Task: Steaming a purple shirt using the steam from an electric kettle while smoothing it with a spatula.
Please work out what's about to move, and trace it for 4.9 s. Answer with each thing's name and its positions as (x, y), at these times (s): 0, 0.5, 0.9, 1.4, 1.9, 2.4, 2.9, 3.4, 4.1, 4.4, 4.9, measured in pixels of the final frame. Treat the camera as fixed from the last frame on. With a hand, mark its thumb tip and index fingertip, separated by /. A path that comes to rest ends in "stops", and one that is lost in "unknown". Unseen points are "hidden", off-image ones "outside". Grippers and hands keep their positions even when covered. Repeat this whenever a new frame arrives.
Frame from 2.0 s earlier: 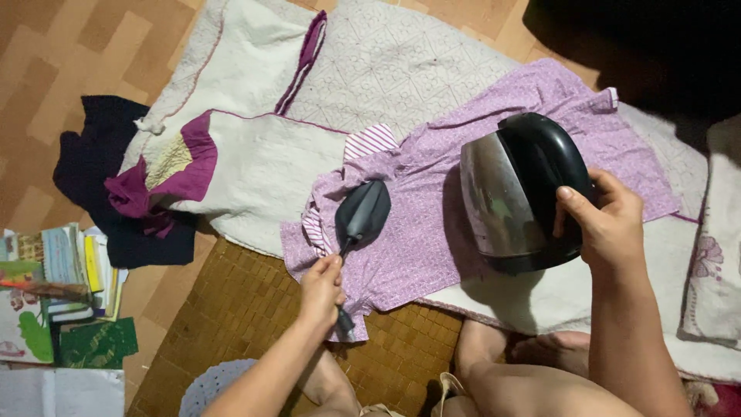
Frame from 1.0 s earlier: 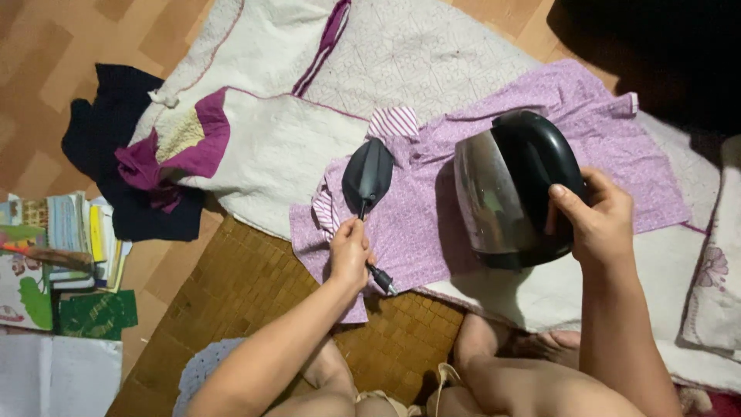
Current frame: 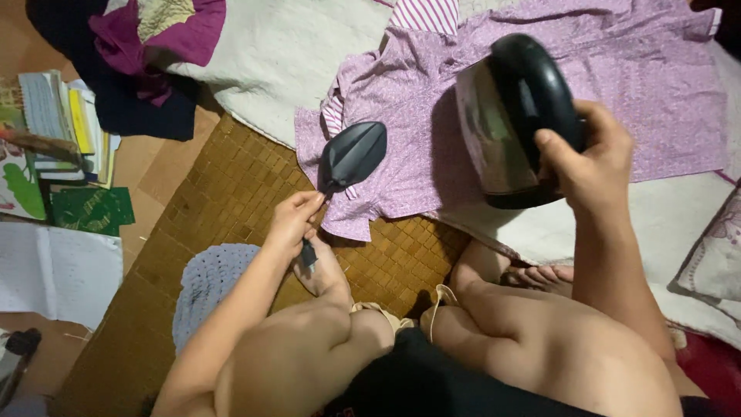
steel electric kettle with black handle: (518, 120) (447, 150) (485, 141) (512, 137) (513, 138) (543, 130) (634, 128) (689, 144) outside outside outside
black spatula-like side mirror with stem: (352, 156) (340, 160) (364, 174) (353, 149) (354, 144) (392, 144) (457, 121) (525, 114) (604, 111) (637, 103) (601, 123)
left hand: (319, 198)/(322, 198) (302, 195)/(301, 193) (326, 202)/(329, 201) (307, 174)/(309, 171) (312, 170)/(313, 168) (349, 167)/(350, 164) (416, 143)/(415, 146) (482, 138)/(483, 149) (559, 136)/(557, 149) (593, 128)/(591, 141) (551, 151)/(549, 161)
right hand: (541, 133)/(555, 114) (468, 170)/(481, 139) (515, 150)/(525, 132) (543, 147)/(554, 131) (545, 149)/(555, 132) (584, 134)/(589, 126) (690, 132)/(687, 132) outside outside outside outside

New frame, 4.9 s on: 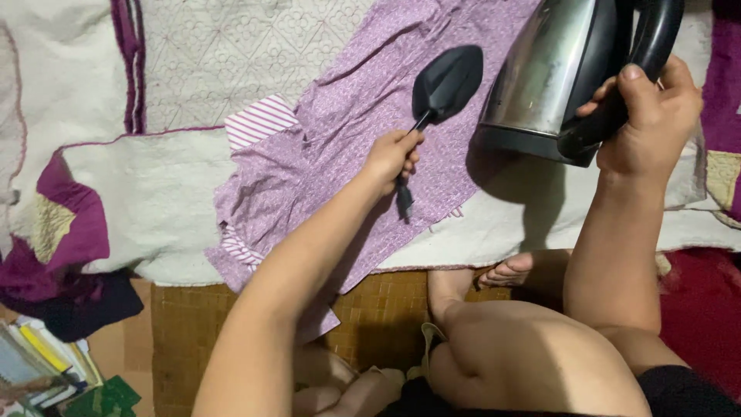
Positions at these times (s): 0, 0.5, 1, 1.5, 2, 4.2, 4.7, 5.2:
steel electric kettle with black handle: (570, 76) (479, 103) (357, 172) (374, 161) (505, 101) hidden hidden (449, 138)
black spatula-like side mirror with stem: (446, 85) (375, 160) (318, 199) (312, 201) (370, 160) hidden hidden hidden
left hand: (417, 134)/(423, 142) (335, 200)/(338, 205) (275, 236)/(283, 235) (275, 240)/(282, 240) (336, 199)/(341, 201) unknown
right hand: (627, 73)/(630, 63) (511, 103)/(520, 77) (383, 176)/(388, 141) (405, 158)/(409, 126) (547, 88)/(551, 78) unknown

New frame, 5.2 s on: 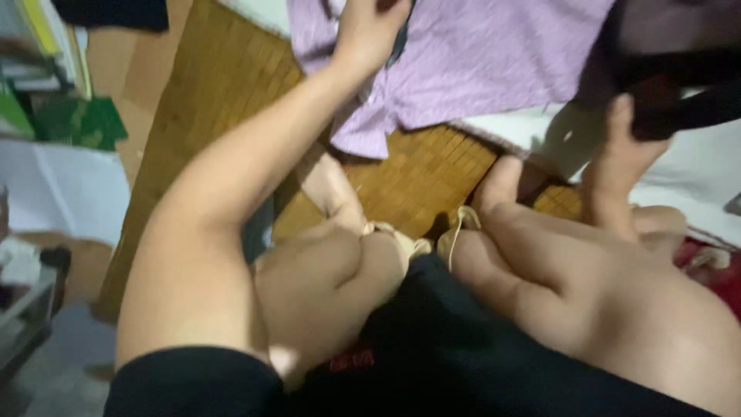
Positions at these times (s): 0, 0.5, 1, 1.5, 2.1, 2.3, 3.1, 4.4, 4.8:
steel electric kettle with black handle: (669, 64) outside stops
right hand: (622, 99)/(660, 86) (605, 99)/(576, 97) (630, 4)/outside outside outside outside (570, 6)/(522, 5) (520, 35)/(489, 63) (548, 106)/(528, 100)

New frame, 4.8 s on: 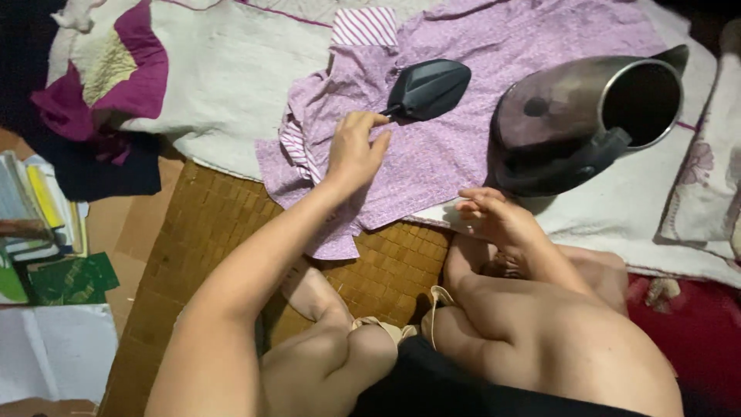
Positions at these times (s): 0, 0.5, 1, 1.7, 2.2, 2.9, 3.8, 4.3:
steel electric kettle with black handle: (581, 124) (581, 124) (620, 62) (541, 92) (537, 89) (536, 84) (599, 85) (648, 89)
black spatula-like side mirror with stem: (427, 90) (428, 91) (427, 94) (411, 110) (425, 99) (398, 109) (480, 85) (536, 75)
left hand: (388, 135)/(383, 123) (385, 135)/(374, 111) (371, 130)/(365, 119) (373, 141)/(374, 146) (388, 128)/(390, 127) (360, 137)/(361, 134) (446, 112)/(446, 114) (506, 101)/(503, 104)
right hand: (478, 199)/(463, 195) (505, 185)/(517, 182) (608, 100)/(614, 87) (599, 82)/(586, 85) (590, 66)/(577, 67) (579, 63)/(574, 62) (683, 57)/(669, 54) outside

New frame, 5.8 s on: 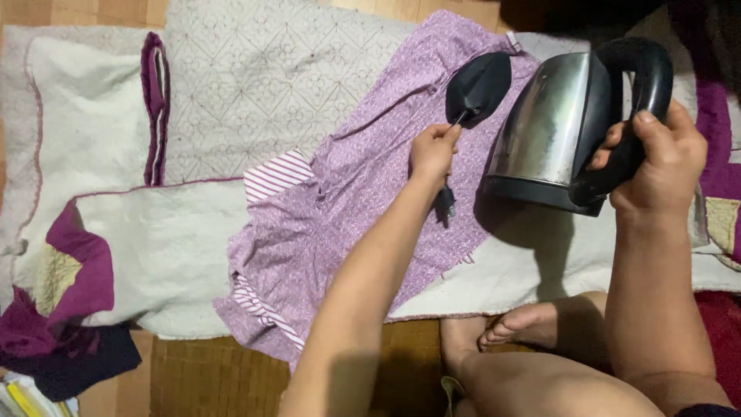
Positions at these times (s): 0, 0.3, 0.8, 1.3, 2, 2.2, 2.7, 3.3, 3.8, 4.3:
steel electric kettle with black handle: (572, 127) (570, 128) (514, 154) (400, 195) (351, 216) (352, 215) (347, 217) stops
black spatula-like side mirror with stem: (477, 90) (471, 101) (403, 183) (302, 240) (295, 230) (270, 228) (266, 214) (245, 221) (250, 215) (248, 222)
left hand: (458, 128)/(456, 132) (450, 143)/(448, 150) (375, 217)/(374, 224) (277, 283)/(279, 284) (276, 274)/(283, 273) (255, 277)/(263, 272) (264, 259)/(270, 261) (252, 269)/(258, 269) (258, 263)/(265, 263) (252, 269)/(258, 269)
right hand: (640, 120)/(638, 110) (631, 122)/(628, 105) (555, 148)/(560, 120) (427, 190)/(426, 148) (371, 213)/(371, 174) (372, 210)/(371, 171) (364, 211)/(365, 175) stops

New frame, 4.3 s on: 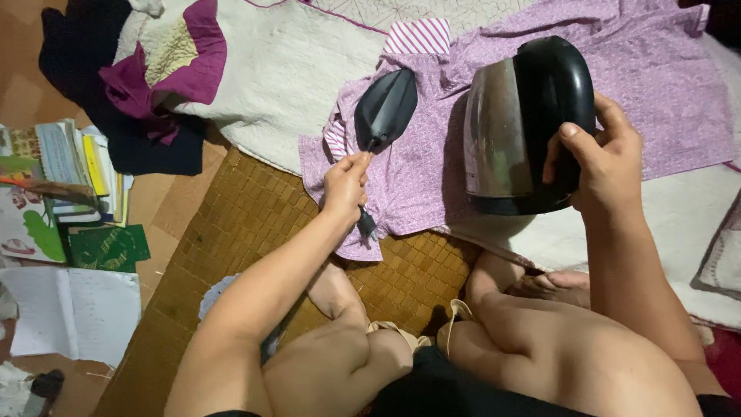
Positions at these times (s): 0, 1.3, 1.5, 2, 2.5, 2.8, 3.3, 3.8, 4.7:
steel electric kettle with black handle: (528, 127) (526, 122) (525, 123) (529, 128) (511, 137) (481, 152) (560, 137) (618, 133) (641, 125)
black spatula-like side mirror with stem: (386, 110) (360, 152) (389, 166) (362, 159) (382, 180) (387, 186) (424, 182) (471, 148) (494, 128)
left hand: (366, 156)/(369, 159) (339, 198)/(340, 194) (357, 203)/(357, 200) (328, 193)/(327, 188) (340, 199)/(342, 197) (345, 204)/(347, 203) (386, 197)/(384, 199) (431, 161)/(429, 163) (456, 146)/(455, 146)
right hand: (564, 125)/(572, 93) (559, 121)/(567, 95) (558, 123)/(566, 96) (565, 129)/(571, 102) (538, 141)/(548, 111) (506, 163)/(511, 124) (580, 134)/(596, 101) (644, 122)/(669, 97) (674, 122)/(698, 102)

